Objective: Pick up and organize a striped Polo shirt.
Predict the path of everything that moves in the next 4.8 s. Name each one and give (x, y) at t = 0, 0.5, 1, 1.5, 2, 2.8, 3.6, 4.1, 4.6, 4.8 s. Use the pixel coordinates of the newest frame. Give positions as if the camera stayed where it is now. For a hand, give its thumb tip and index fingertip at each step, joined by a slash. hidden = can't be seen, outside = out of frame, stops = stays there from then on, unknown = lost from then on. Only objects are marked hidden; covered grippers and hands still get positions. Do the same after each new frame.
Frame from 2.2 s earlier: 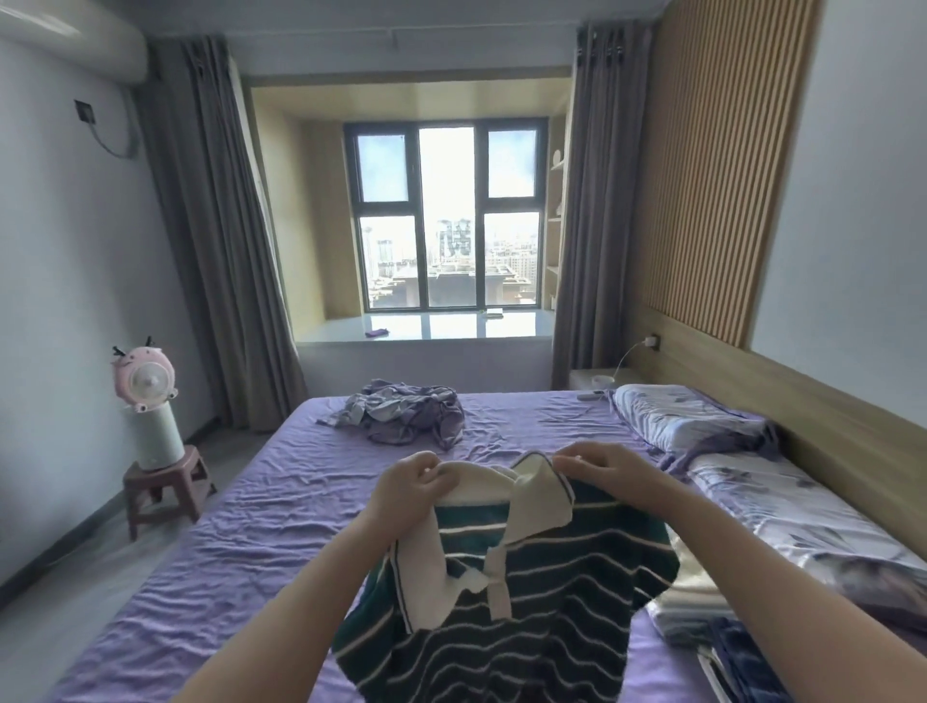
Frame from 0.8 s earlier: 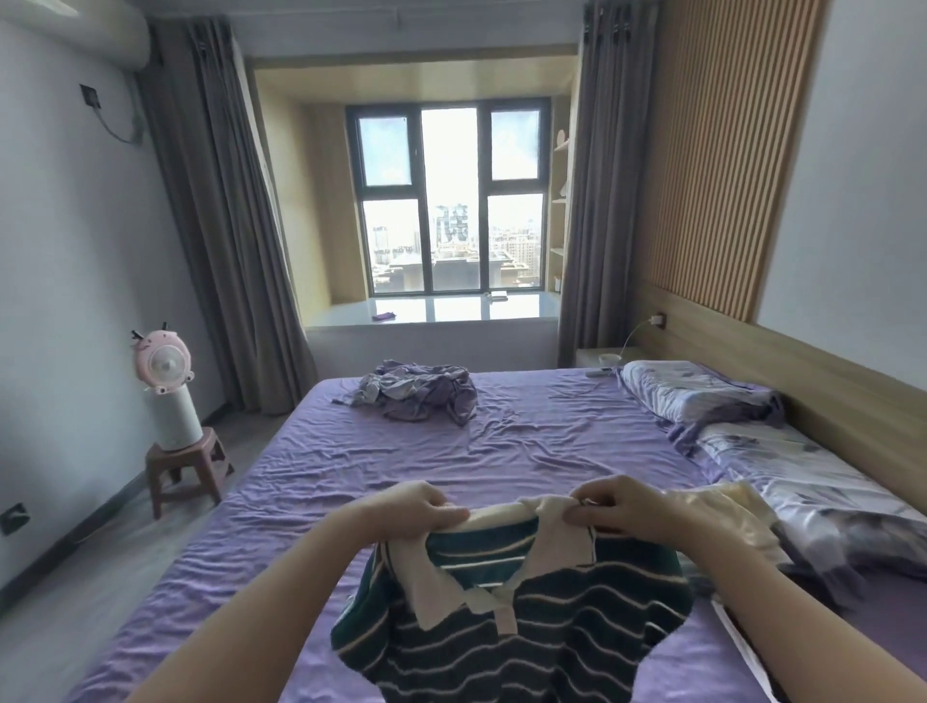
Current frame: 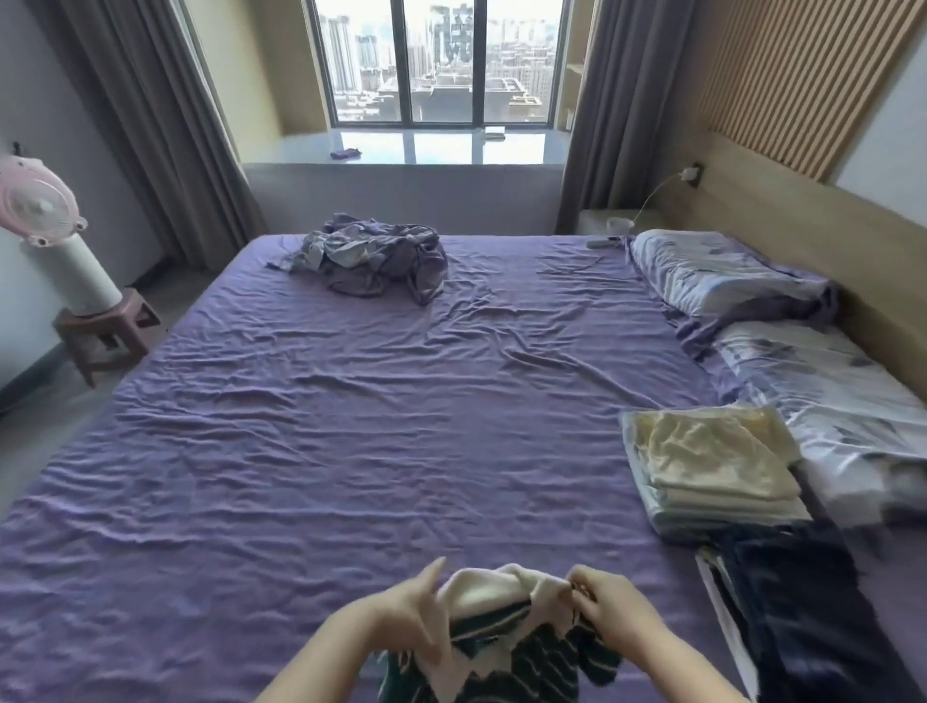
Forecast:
green striped polo shirt: (500, 674) (496, 641) (476, 620) (486, 625) (482, 617) (494, 635) (478, 632) (468, 638) stops
left hand: (436, 649)/(436, 559) (446, 529)/(445, 534) (440, 481)/(433, 468) (463, 473)/(460, 462) (458, 467)/(452, 474) (392, 546)/(406, 522) (380, 527)/(384, 510) (508, 544)/(512, 518) (485, 623)/(483, 589) outside/(459, 685)
right hand: (560, 589)/(571, 602) (535, 519)/(537, 525) (513, 494)/(517, 498) (506, 493)/(506, 482) (493, 476)/(500, 489) (413, 563)/(412, 549) (427, 549)/(423, 536) (539, 524)/(538, 498) (511, 622)/(496, 583) (518, 702)/(496, 668)

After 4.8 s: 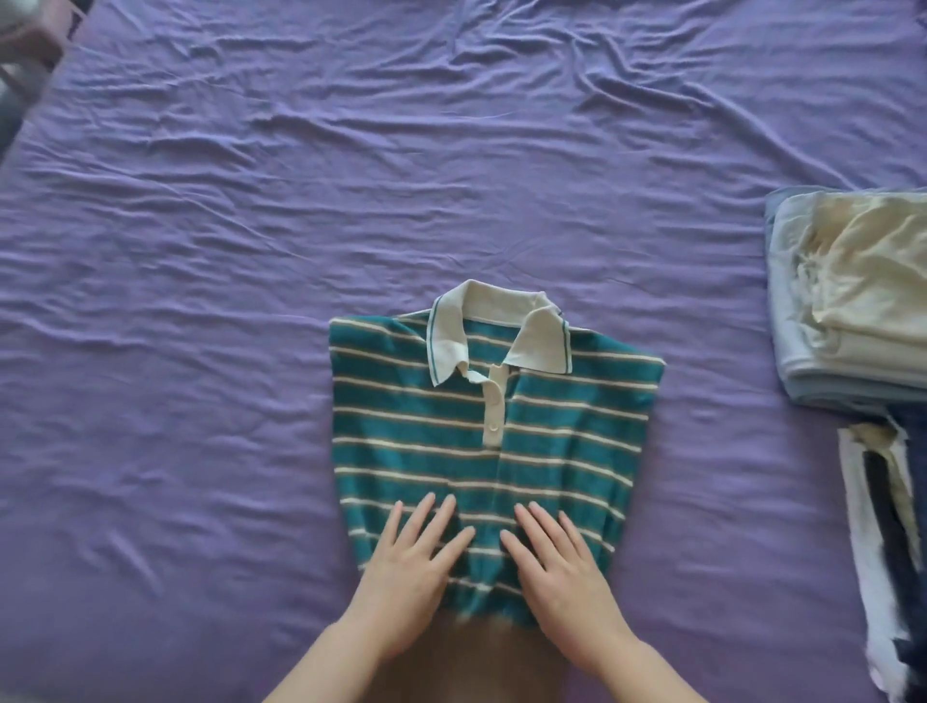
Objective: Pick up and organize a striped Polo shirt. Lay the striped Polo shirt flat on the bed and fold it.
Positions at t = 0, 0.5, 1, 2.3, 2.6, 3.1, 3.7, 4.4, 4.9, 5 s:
green striped polo shirt: (490, 478) (490, 478) (481, 476) (481, 447) (480, 414) (480, 405) stops
left hand: (431, 614)/(462, 547) (338, 700)/(383, 662) (376, 607)/(380, 610) (363, 443)/(349, 451) (392, 334)/(370, 341) (445, 387)/(455, 362) (389, 479)/(392, 440) (281, 480)/(313, 456) (461, 484)/(469, 447) (504, 482)/(516, 441)
right hand: (536, 576)/(512, 536) outside/(522, 675) (533, 661)/(526, 658) (582, 448)/(580, 446) (586, 347)/(592, 352) (517, 405)/(525, 379) (538, 511)/(537, 469) (454, 499)/(453, 480) (532, 511)/(524, 466) (564, 528)/(544, 475)

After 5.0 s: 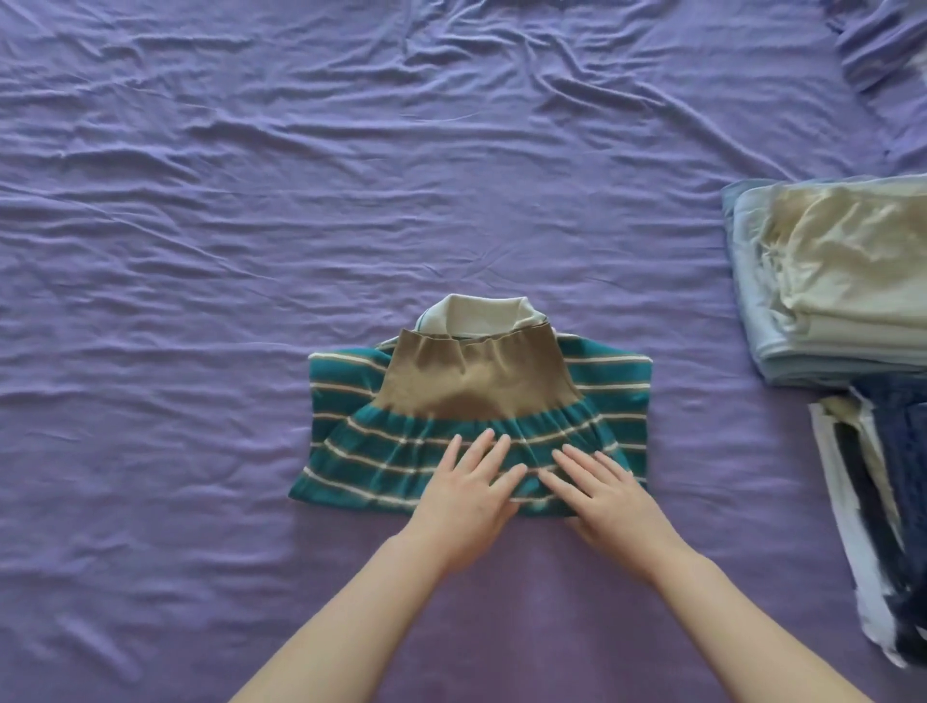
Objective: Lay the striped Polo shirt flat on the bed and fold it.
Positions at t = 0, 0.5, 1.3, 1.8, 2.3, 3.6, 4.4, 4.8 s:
green striped polo shirt: (475, 423) (475, 423) (457, 420) (417, 420) (433, 418) (823, 441) (813, 483) (813, 483)
left hand: (516, 496)/(521, 452) (613, 529)/(604, 481) (563, 459)/(564, 439) (301, 476)/(299, 430) (349, 407)/(298, 392) outside/(919, 399) outside outside
right hand: (576, 533)/(550, 482) (625, 402)/(620, 386) (568, 338)/(556, 326) (337, 355)/(352, 327) (439, 406)/(442, 359) outside outside outside

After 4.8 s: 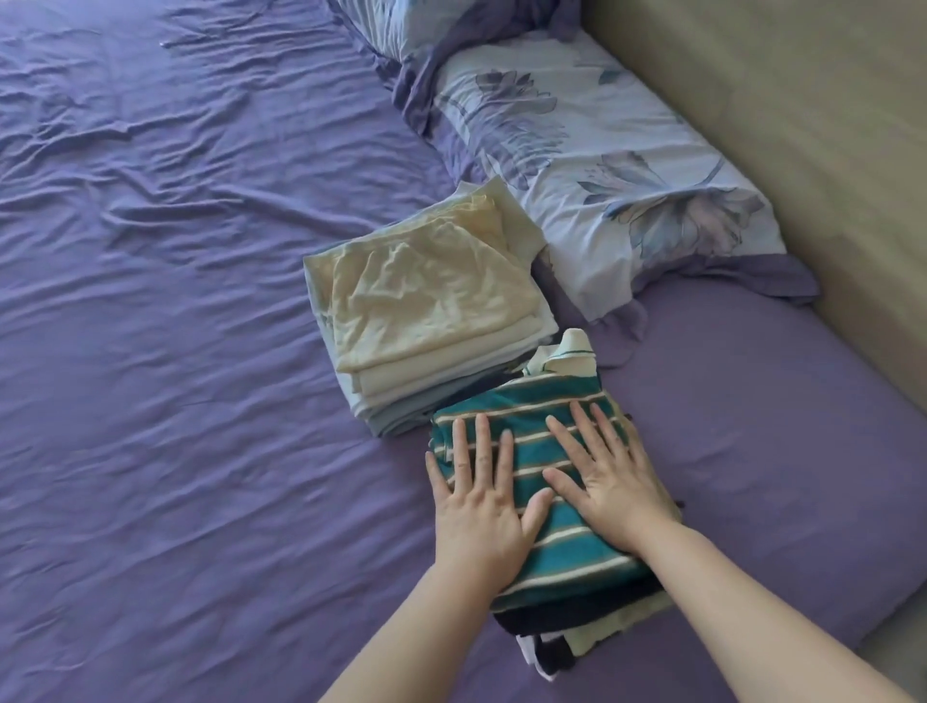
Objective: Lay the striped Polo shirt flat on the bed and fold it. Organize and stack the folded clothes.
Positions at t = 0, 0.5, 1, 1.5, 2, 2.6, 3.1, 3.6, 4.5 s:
stack of folded cream and pale blue clothes: (427, 304) (427, 304) (427, 304) (441, 314) (395, 336) (260, 429) (255, 427) (269, 332) (810, 366)
left hand: (546, 486)/(502, 425) (532, 464)/(505, 422) (376, 305)/(326, 295) (372, 307)/(326, 338) (316, 333)/(304, 349) (149, 458)/(144, 473) (138, 448)/(139, 464) (126, 327)/(125, 348) (760, 361)/(725, 374)
right hand: (551, 469)/(555, 411) (536, 414)/(543, 376) (437, 309)/(421, 264) (407, 327)/(400, 273) (355, 347)/(345, 292) (267, 393)/(338, 320) (272, 396)/(352, 320) (321, 293)/(379, 227) (902, 342)/outside

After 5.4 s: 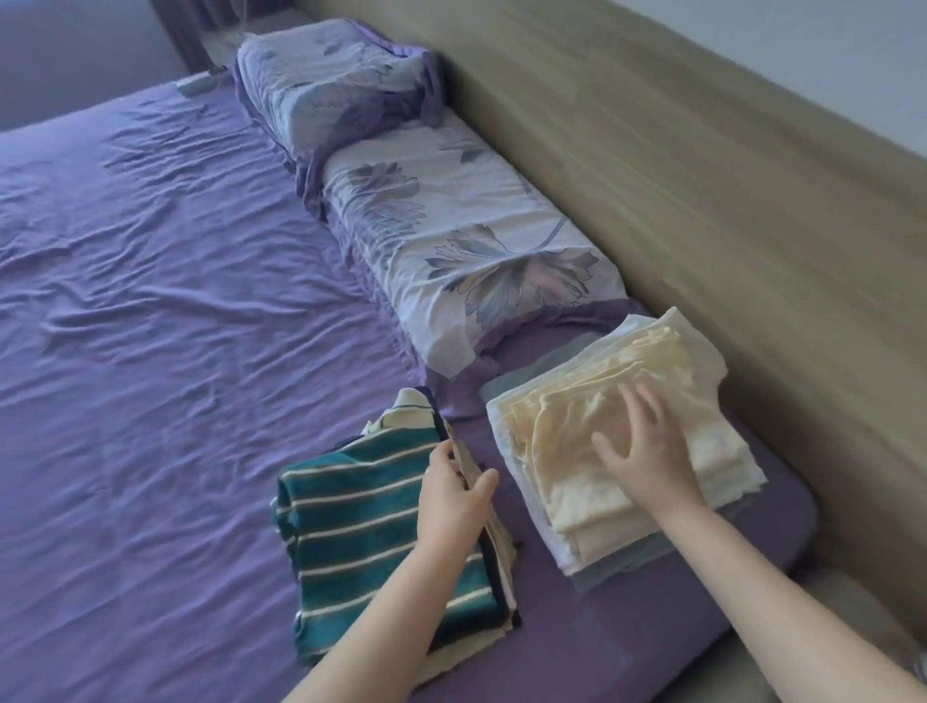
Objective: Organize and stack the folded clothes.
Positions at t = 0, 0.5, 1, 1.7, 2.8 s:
green striped polo shirt: (384, 536) (395, 534) (398, 525) (414, 424) (653, 417)
stack of folded navy and white clothes: (456, 616) (427, 636) (426, 638) (442, 569) (687, 528)
left hand: (493, 465)/(446, 433) (334, 528)/(261, 520) (347, 504)/(326, 503) (347, 401)/(355, 405) (663, 460)/(613, 360)
right hand: (592, 434)/(618, 382) (425, 511)/(473, 469) (405, 504)/(437, 470) (442, 398)/(465, 376) (662, 442)/(665, 364)

